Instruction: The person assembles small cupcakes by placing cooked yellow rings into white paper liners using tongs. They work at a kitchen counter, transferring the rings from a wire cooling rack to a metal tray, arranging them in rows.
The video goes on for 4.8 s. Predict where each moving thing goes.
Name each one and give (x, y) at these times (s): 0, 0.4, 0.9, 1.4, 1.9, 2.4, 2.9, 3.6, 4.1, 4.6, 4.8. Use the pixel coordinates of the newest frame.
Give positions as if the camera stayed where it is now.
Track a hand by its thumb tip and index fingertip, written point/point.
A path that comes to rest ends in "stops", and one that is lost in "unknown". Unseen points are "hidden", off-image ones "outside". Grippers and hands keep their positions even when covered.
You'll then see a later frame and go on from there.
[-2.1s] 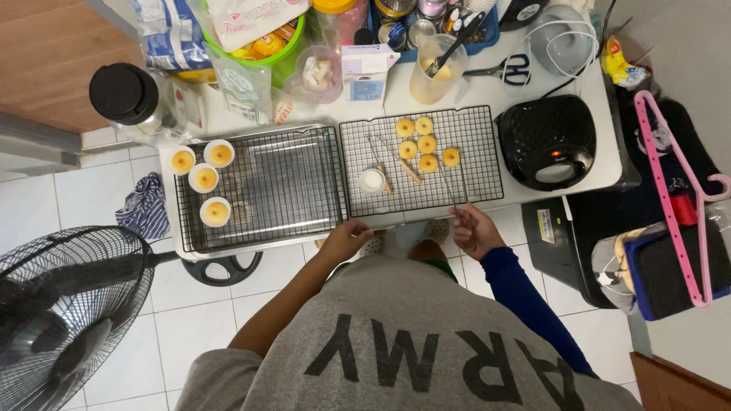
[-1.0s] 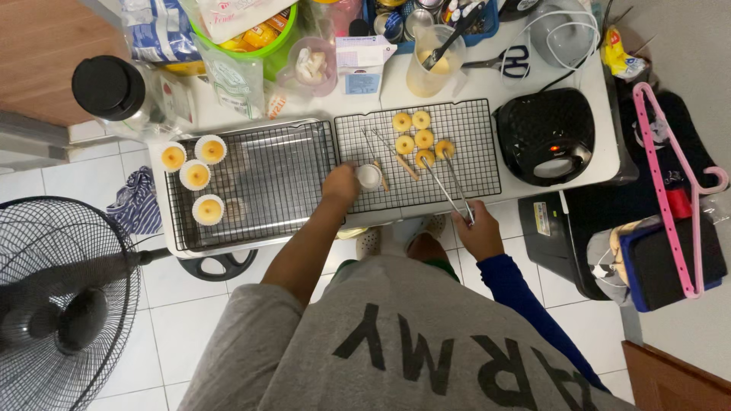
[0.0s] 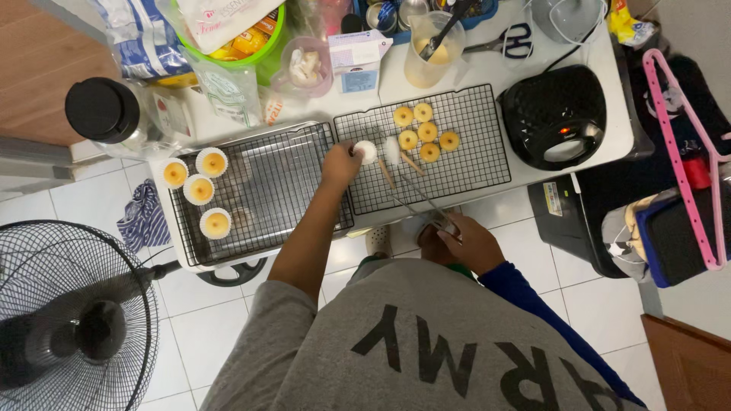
metal tongs: (425, 205) (451, 174) (520, 162) (606, 124) (698, 136) (684, 129) (565, 140) (474, 183) (473, 182) (436, 217) (434, 215)
white paper liner: (392, 150) (392, 150) (392, 150) (392, 150) (573, 70) (567, 102) (477, 141) (375, 199) (372, 198) (381, 194) (382, 193)
yellow mini donut: (429, 152) (429, 152) (429, 152) (429, 152) (429, 152) (429, 152) (429, 152) (429, 152) (447, 161) (384, 191) (382, 190)
left hand: (360, 153)/(356, 150) (357, 144)/(348, 140) (395, 148)/(384, 137) (532, 113)/(520, 110) (600, 79)/(579, 59) (606, 96)/(595, 78) (493, 139)/(486, 116) (379, 205)/(371, 192) (364, 197)/(368, 188) (357, 187)/(380, 180) (356, 187)/(378, 179)
right hand: (440, 234)/(449, 212) (455, 201)/(467, 191) (513, 188)/(524, 185) (607, 141)/(603, 148) (705, 172)/(689, 175) (701, 164)/(685, 163) (597, 167)/(600, 144) (490, 205)/(497, 191) (483, 204)/(493, 195) (460, 236)/(460, 212) (456, 236)/(456, 212)

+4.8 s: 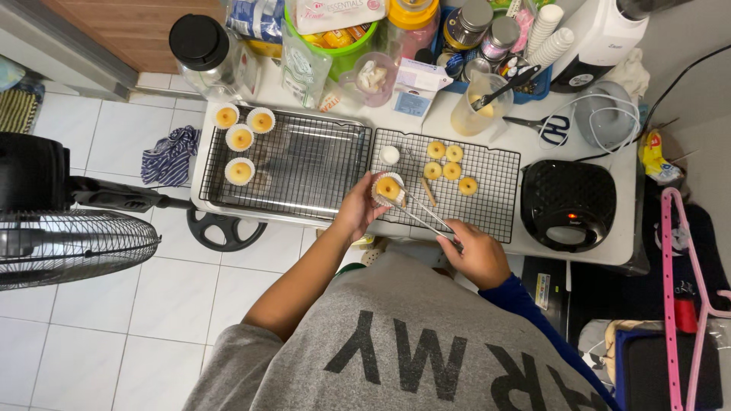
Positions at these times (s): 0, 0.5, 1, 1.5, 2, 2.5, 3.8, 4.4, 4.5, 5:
metal tongs: (426, 217) (427, 224) (433, 214) (431, 215) (466, 217) (511, 224) (459, 156) (471, 175) (485, 191) (495, 207)
stack of white paper liners: (391, 155) (391, 155) (391, 155) (391, 155) (391, 155) (393, 156) (437, 198) (419, 195) (415, 194) (419, 187)
white paper liner: (387, 188) (378, 187) (326, 186) stops
yellow mini donut: (388, 188) (378, 187) (325, 186) stops
left hand: (367, 174)/(388, 175) (375, 183)/(378, 181) (327, 185)/(321, 180) (323, 188)/(310, 178) (396, 162)/(394, 160) (390, 158)/(387, 148) (433, 197)/(431, 191) (418, 194)/(418, 189) (415, 193)/(415, 188) (412, 191)/(415, 180)
right hand: (439, 240)/(446, 220) (437, 243)/(444, 221) (449, 244)/(454, 227) (446, 244)/(452, 229) (476, 247)/(483, 235) (520, 253)/(528, 244) (450, 196)/(460, 198) (481, 204)/(489, 200) (493, 215)/(504, 209) (498, 228)/(511, 220)

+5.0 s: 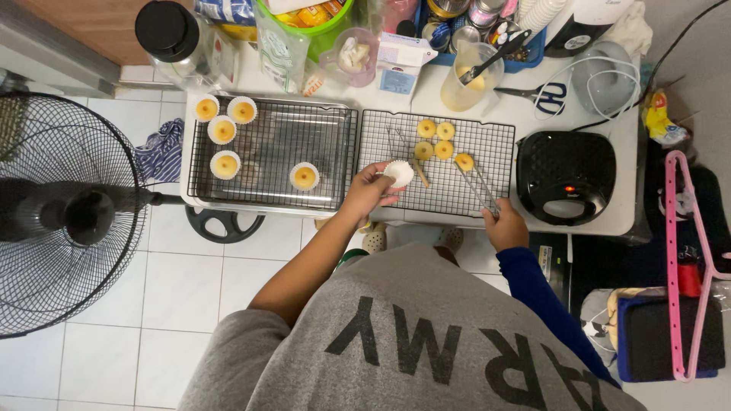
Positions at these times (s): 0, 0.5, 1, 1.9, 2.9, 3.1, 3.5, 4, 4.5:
metal tongs: (480, 190) (433, 198) (433, 192) (441, 181) (440, 134) (440, 133) (419, 154) (438, 129) (425, 136)
stack of white paper liners: (399, 174) (393, 168) (395, 165) (376, 171) (416, 185) (418, 186) (412, 198) (417, 185) (404, 194)
yellow mini donut: (464, 162) (399, 167) (396, 164) (415, 151) (405, 172) stops
left hand: (391, 178)/(395, 166) (389, 176)/(390, 162) (390, 175)/(391, 159) (379, 172)/(380, 169) (407, 183)/(408, 180) (408, 186)/(406, 184) (409, 194)/(398, 191) (409, 187)/(414, 186) (398, 194)/(402, 191)
right hand: (484, 211)/(497, 203) (456, 223)/(454, 212) (447, 222)/(453, 203) (451, 207)/(457, 198) (428, 187)/(427, 178) (430, 190)/(428, 180) (415, 203)/(420, 186) (426, 180)/(428, 181) (415, 188)/(418, 185)

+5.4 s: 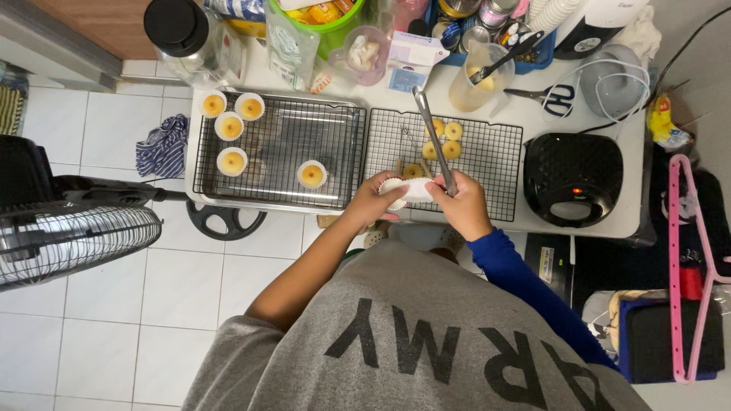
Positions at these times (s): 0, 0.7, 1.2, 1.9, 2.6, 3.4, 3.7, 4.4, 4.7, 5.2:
metal tongs: (434, 140) (417, 148) (408, 155) (443, 197) (415, 199) (416, 199) (411, 205) (392, 200) (379, 192) (370, 169)
stack of white paper liners: (394, 193) (388, 201) (387, 200) (351, 179) (363, 182) (367, 189) (361, 188) (346, 196) (330, 204) (322, 217)
white paper liner: (419, 190) (409, 200) (400, 198) (363, 172) (379, 169) (378, 168) (373, 171) (354, 179) (337, 167) (335, 151)
yellow mini donut: (413, 172) (413, 172) (413, 172) (413, 172) (377, 169) (375, 170) (372, 171) (354, 178) (337, 168) (334, 153)
left hand: (404, 189)/(405, 182) (399, 199)/(400, 190) (392, 193)/(387, 189) (356, 171)/(351, 172) (370, 173)/(369, 169) (371, 180)/(370, 172) (372, 174)/(368, 171) (353, 178)/(356, 178) (327, 184)/(334, 187) (320, 198)/(329, 203)
right hand: (429, 186)/(436, 183) (416, 193)/(418, 194) (409, 197)/(414, 190) (454, 222)/(463, 206) (432, 226)/(429, 216) (431, 223)/(439, 202) (429, 225)/(439, 201) (415, 221)/(414, 224) (393, 205)/(393, 209) (382, 186)/(386, 185)

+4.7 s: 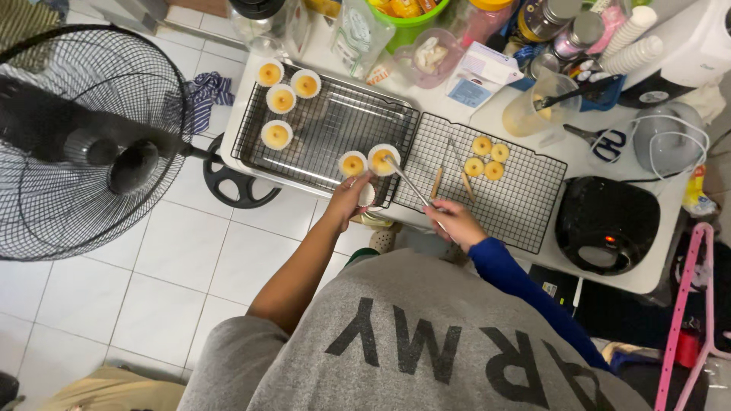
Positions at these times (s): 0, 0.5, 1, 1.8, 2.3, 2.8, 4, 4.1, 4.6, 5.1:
metal tongs: (416, 194) (409, 170) (440, 178) (465, 166) (504, 160) (496, 163) (502, 196) (492, 194) (454, 207) (460, 207)
stack of white paper liners: (364, 195) (353, 206) (385, 189) (444, 207) (434, 199) (444, 199) (400, 181) (400, 180) (404, 176) (412, 186)
white paper liner: (384, 160) (381, 144) (379, 139) stops
white paper liner: hidden hidden hidden hidden (464, 198) (470, 207) (425, 173) (427, 172) stops
yellow mini donut: (384, 161) (380, 146) (379, 139) stops
yellow mini donut: (493, 170) (493, 170) (493, 170) (493, 170) (493, 170) (493, 170) (493, 164) (483, 160) (428, 173) (430, 169)
left hand: (367, 175)/(372, 179) (357, 187)/(362, 194) (391, 185)/(395, 180) (453, 207)/(456, 201) (444, 196)/(447, 190) (453, 199)/(451, 191) (413, 175)/(409, 171) (413, 175)/(407, 169) (415, 171)/(412, 170) (425, 190)/(424, 174)
right hand: (428, 209)/(426, 214) (417, 189)/(420, 189) (444, 211)/(449, 204) (461, 208)/(466, 207) (480, 199)/(483, 199) (473, 204)/(475, 205) (499, 219)/(511, 215) (494, 222)/(496, 219) (475, 238)/(467, 237) (474, 233)/(481, 221)

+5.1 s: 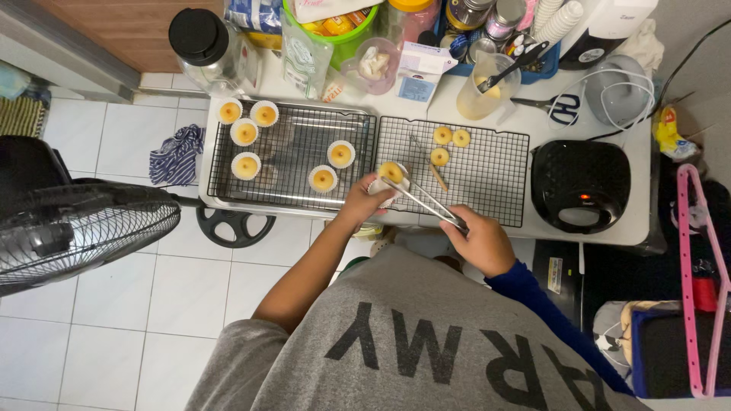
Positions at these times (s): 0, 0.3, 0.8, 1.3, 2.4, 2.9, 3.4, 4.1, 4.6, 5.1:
metal tongs: (425, 202) (426, 203) (423, 205) (416, 200) (370, 142) (425, 163) (479, 181) (445, 156) (462, 149) (475, 161)
stack of white paper liners: (380, 192) (378, 193) (373, 192) (369, 194) (333, 214) (375, 194) (427, 178) (440, 204) (413, 187) (394, 184)
white paper liner: (393, 175) (389, 174) (385, 174) (379, 176) (341, 122) stops
yellow mini donut: (391, 172) (388, 174) (385, 176) (381, 176) (341, 124) stops
left hand: (393, 193)/(389, 178) (384, 188)/(387, 176) (382, 177)/(384, 175) (376, 177)/(380, 173) (330, 193)/(337, 199) (369, 174)/(382, 183) (432, 177)/(434, 167) (438, 184)/(448, 191) (414, 185)/(407, 179) (396, 184)/(387, 178)
right hand: (443, 224)/(449, 211) (444, 224)/(451, 207) (440, 226)/(450, 204) (442, 226)/(440, 225) (382, 158)/(386, 161) (435, 185)/(439, 186) (479, 213)/(484, 207) (447, 196)/(447, 191) (466, 186)/(478, 183) (482, 183)/(492, 177)

